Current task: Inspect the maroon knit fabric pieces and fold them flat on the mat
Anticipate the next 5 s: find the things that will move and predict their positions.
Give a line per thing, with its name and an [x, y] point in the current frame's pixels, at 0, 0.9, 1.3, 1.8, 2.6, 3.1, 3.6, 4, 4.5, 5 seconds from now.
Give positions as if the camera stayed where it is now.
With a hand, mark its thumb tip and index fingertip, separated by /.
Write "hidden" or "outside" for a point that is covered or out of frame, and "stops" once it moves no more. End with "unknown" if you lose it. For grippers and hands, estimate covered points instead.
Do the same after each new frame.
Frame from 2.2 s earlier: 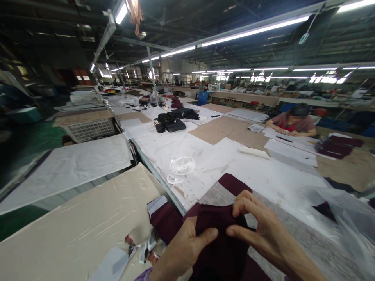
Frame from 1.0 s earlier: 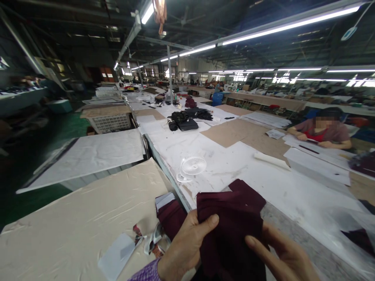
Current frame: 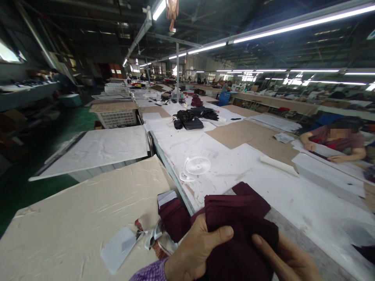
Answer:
stack of maroon knit fabric pieces: [239, 238] [239, 246] [240, 248] [231, 236] [233, 244] [231, 249] [226, 237] [218, 227] [217, 224] [226, 226]
left hand: [236, 232]/[236, 213] [235, 231]/[235, 216] [235, 231]/[236, 220] [227, 222]/[232, 217] [228, 226]/[235, 217] [232, 235]/[239, 223] [226, 223]/[229, 213] [219, 210]/[220, 208] [212, 204]/[213, 198] [217, 208]/[218, 203]
right hand: [252, 238]/[243, 220] [266, 231]/[266, 220] [273, 232]/[268, 223] [264, 234]/[262, 238] [256, 239]/[262, 242] [250, 232]/[253, 247] [258, 267]/[248, 229] [249, 229]/[246, 229] [235, 230]/[228, 223] [239, 228]/[236, 221]

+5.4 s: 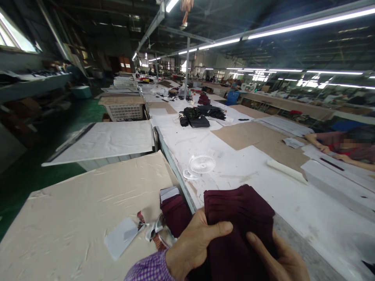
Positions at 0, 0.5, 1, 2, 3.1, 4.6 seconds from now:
stack of maroon knit fabric pieces: [239, 233] [238, 233] [241, 233] [240, 240] [235, 246] [223, 235]
left hand: [236, 226]/[236, 211] [233, 221]/[233, 210] [207, 195]/[233, 205] [229, 229]/[234, 212] [229, 237]/[238, 221] [224, 225]/[230, 218]

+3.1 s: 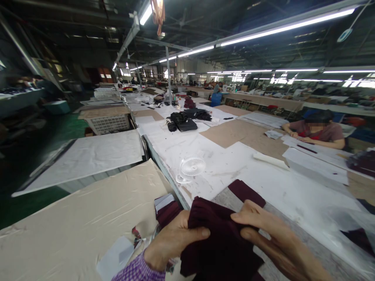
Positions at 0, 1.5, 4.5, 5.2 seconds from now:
stack of maroon knit fabric pieces: [218, 240] [210, 232] [220, 225] [223, 228]
left hand: [213, 234]/[220, 217] [208, 223]/[215, 215] [209, 214]/[215, 206] [212, 226]/[219, 211]
right hand: [243, 230]/[232, 219] [237, 218]/[237, 223] [244, 219]/[232, 213] [241, 220]/[245, 229]

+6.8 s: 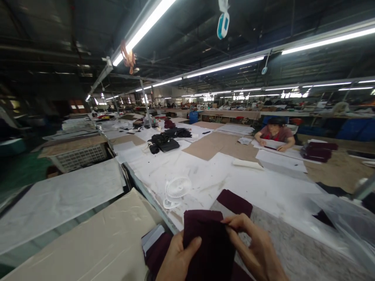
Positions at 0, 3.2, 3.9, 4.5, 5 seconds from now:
stack of maroon knit fabric pieces: [208, 246] [209, 250] [207, 248] [205, 253] [199, 255]
left hand: [200, 235]/[203, 229] [179, 221]/[194, 210] [196, 272]/[203, 226] [195, 242]/[195, 228] [190, 245]/[190, 228]
right hand: [228, 226]/[230, 234] [220, 240]/[214, 231] [216, 230]/[211, 226] [217, 234]/[220, 212] [217, 243]/[215, 233]

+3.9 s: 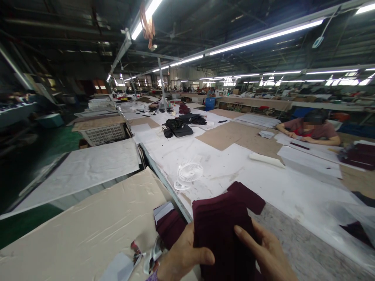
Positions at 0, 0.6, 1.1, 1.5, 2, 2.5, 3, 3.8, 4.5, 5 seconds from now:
stack of maroon knit fabric pieces: [224, 238] [220, 241] [214, 242] [214, 240] [212, 243] [212, 243] [210, 242] [212, 249] outside [274, 259]
left hand: [215, 262]/[221, 216] [210, 228]/[211, 215] [205, 231]/[205, 214] [207, 233]/[208, 216] [207, 237]/[208, 217] [206, 238]/[207, 219] [205, 240]/[205, 220] [207, 240]/[204, 223] [223, 238]/[223, 232] [218, 222]/[216, 218]
right hand: [234, 222]/[228, 216] [236, 226]/[239, 205] [234, 235]/[232, 224] [228, 228]/[234, 238] [230, 233]/[230, 224] [232, 237]/[237, 240] [226, 237]/[233, 251] [226, 243]/[218, 230] outside [277, 241]/[274, 241]

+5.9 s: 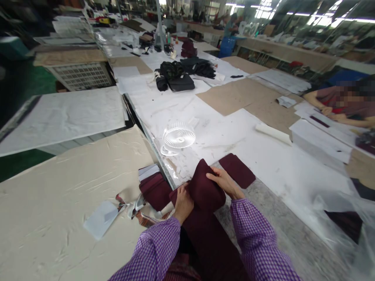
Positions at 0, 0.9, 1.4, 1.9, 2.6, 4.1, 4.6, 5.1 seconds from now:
stack of maroon knit fabric pieces: [207, 187] [212, 184] [221, 180] stops
left hand: [195, 193]/[196, 185] [192, 191]/[196, 187] [193, 190]/[197, 186] [193, 190]/[197, 186] [194, 190]/[198, 186] [193, 191]/[197, 186] [208, 187]/[212, 179] [213, 188]/[216, 180]
right hand: [206, 173]/[204, 172] [214, 173]/[213, 172] [222, 170]/[222, 168] [224, 171]/[225, 170] [223, 171]/[224, 169] [221, 172]/[223, 171] stops

